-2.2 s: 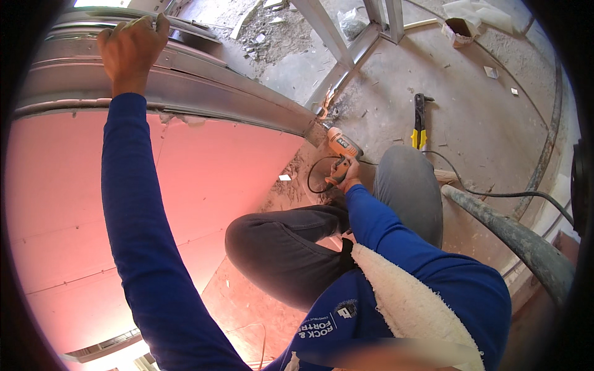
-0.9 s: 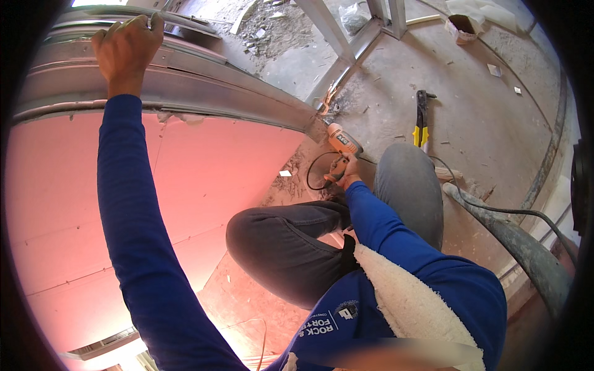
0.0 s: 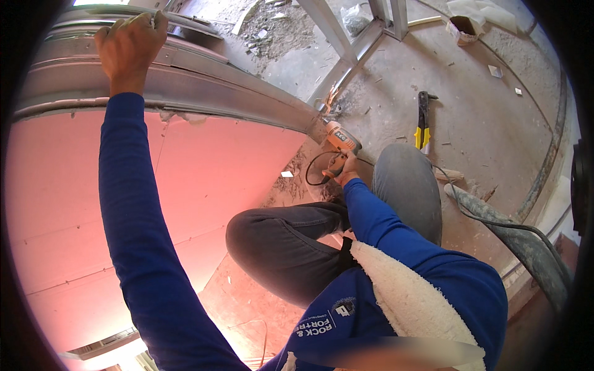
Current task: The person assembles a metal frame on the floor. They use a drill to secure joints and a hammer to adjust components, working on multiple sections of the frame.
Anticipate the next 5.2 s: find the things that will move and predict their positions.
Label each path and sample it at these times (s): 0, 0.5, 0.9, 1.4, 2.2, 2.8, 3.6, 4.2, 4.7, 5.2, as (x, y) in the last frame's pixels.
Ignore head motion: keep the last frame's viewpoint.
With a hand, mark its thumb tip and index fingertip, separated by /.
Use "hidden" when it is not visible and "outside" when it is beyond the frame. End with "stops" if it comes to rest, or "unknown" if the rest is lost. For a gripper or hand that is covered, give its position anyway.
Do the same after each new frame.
orange corded drill: (343, 141) (343, 141) (344, 140) (386, 99) (457, 113) (459, 108) stops
left hand: (160, 13)/(143, 28) (157, 15)/(141, 30) (154, 15)/(141, 29) (159, 11)/(150, 23) (162, 10)/(147, 16) (301, 127)/(294, 117) (318, 156)/(313, 149) (321, 150)/(316, 140) stops
right hand: (343, 149)/(338, 154) (345, 149)/(339, 153) (344, 149)/(338, 153) (390, 112)/(378, 107) (449, 141)/(461, 128) (387, 51)/(386, 47) (361, 27)/(362, 28) (358, 22)/(359, 25) (357, 22)/(360, 28) (358, 18)/(361, 17)

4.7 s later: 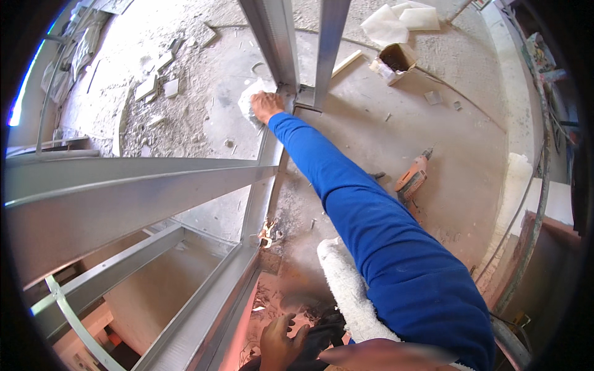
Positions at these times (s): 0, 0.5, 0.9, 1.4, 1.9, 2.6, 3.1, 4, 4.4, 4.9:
yellow-handled rivet gun: (376, 176) (376, 176) (376, 176) (368, 193) (366, 356) outside outside (319, 351) (325, 352) (328, 359)
small metal rivet: hidden hidden hidden hidden hidden hidden hidden (362, 306) (351, 325) (350, 325)
left hand: (311, 328)/(294, 316) (308, 327)/(294, 316) (308, 334)/(295, 320) (334, 359)/(324, 348) (305, 345)/(294, 338) (367, 339)/(370, 328) (329, 361)/(336, 339) (323, 316)/(310, 302) (329, 320)/(318, 306) (330, 324)/(320, 312)
right hand: (255, 96)/(259, 101) (255, 94)/(260, 91) (363, 148)/(361, 148) (350, 193)/(360, 188) (322, 308)/(312, 292) (374, 343)/(366, 322) (371, 360)/(367, 340) (374, 302)/(362, 299) (360, 320)/(349, 319) (360, 320)/(347, 320)

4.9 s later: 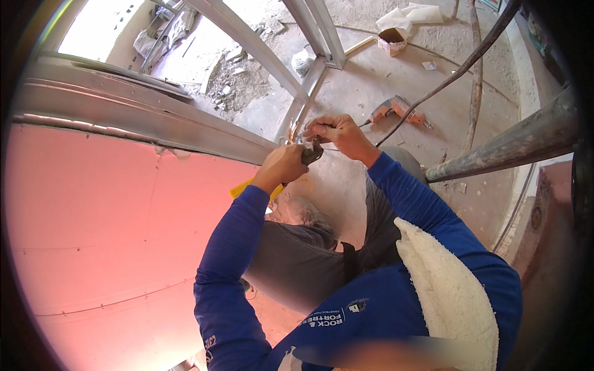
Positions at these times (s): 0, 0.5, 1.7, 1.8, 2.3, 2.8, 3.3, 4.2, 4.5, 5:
yellow-handled rivet gun: (286, 171) (276, 145) (288, 170) (287, 170) (285, 165) (284, 162) (281, 164) (282, 156) (281, 155) (287, 147)
small metal rivet: (309, 137) (263, 115) hidden hidden hidden hidden hidden hidden hidden hidden
left hand: (305, 169)/(300, 157) (286, 147)/(281, 139) (282, 183)/(278, 184) (281, 181)/(276, 182) (277, 170)/(273, 173) (272, 165)/(266, 168) (269, 164)/(265, 167) (263, 161)/(265, 159) (263, 166)/(264, 162) (272, 144)/(272, 139)
right hand: (315, 129)/(307, 129) (281, 121)/(275, 107) (297, 166)/(292, 176) (295, 167)/(291, 177) (292, 160)/(289, 174) (287, 163)/(287, 173) (280, 173)/(280, 179) (288, 162)/(288, 173) (285, 161)/(282, 171) (293, 160)/(287, 164)

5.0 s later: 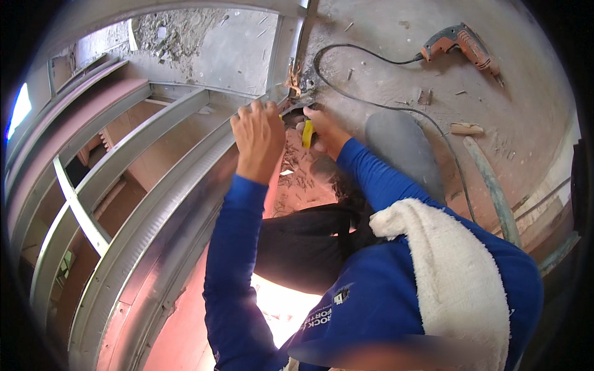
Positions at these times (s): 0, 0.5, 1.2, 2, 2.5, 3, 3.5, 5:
yellow-handled rivet gun: (299, 118) (294, 118) (284, 120) (276, 120) (284, 119) (293, 113) (287, 120) (285, 117)
left hand: (275, 121)/(270, 111) (275, 113)/(267, 113) (272, 114)/(254, 117) (271, 129)/(260, 116) (274, 116)/(261, 113) (271, 109)/(259, 108) (296, 131)/(266, 122) (293, 124)/(263, 114)
right hand: (304, 108)/(299, 119) (300, 110)/(294, 117) (296, 109)/(287, 116) (300, 99)/(285, 115) (300, 113)/(295, 115) (305, 111)/(302, 119) (302, 97)/(284, 106) (298, 95)/(281, 100)

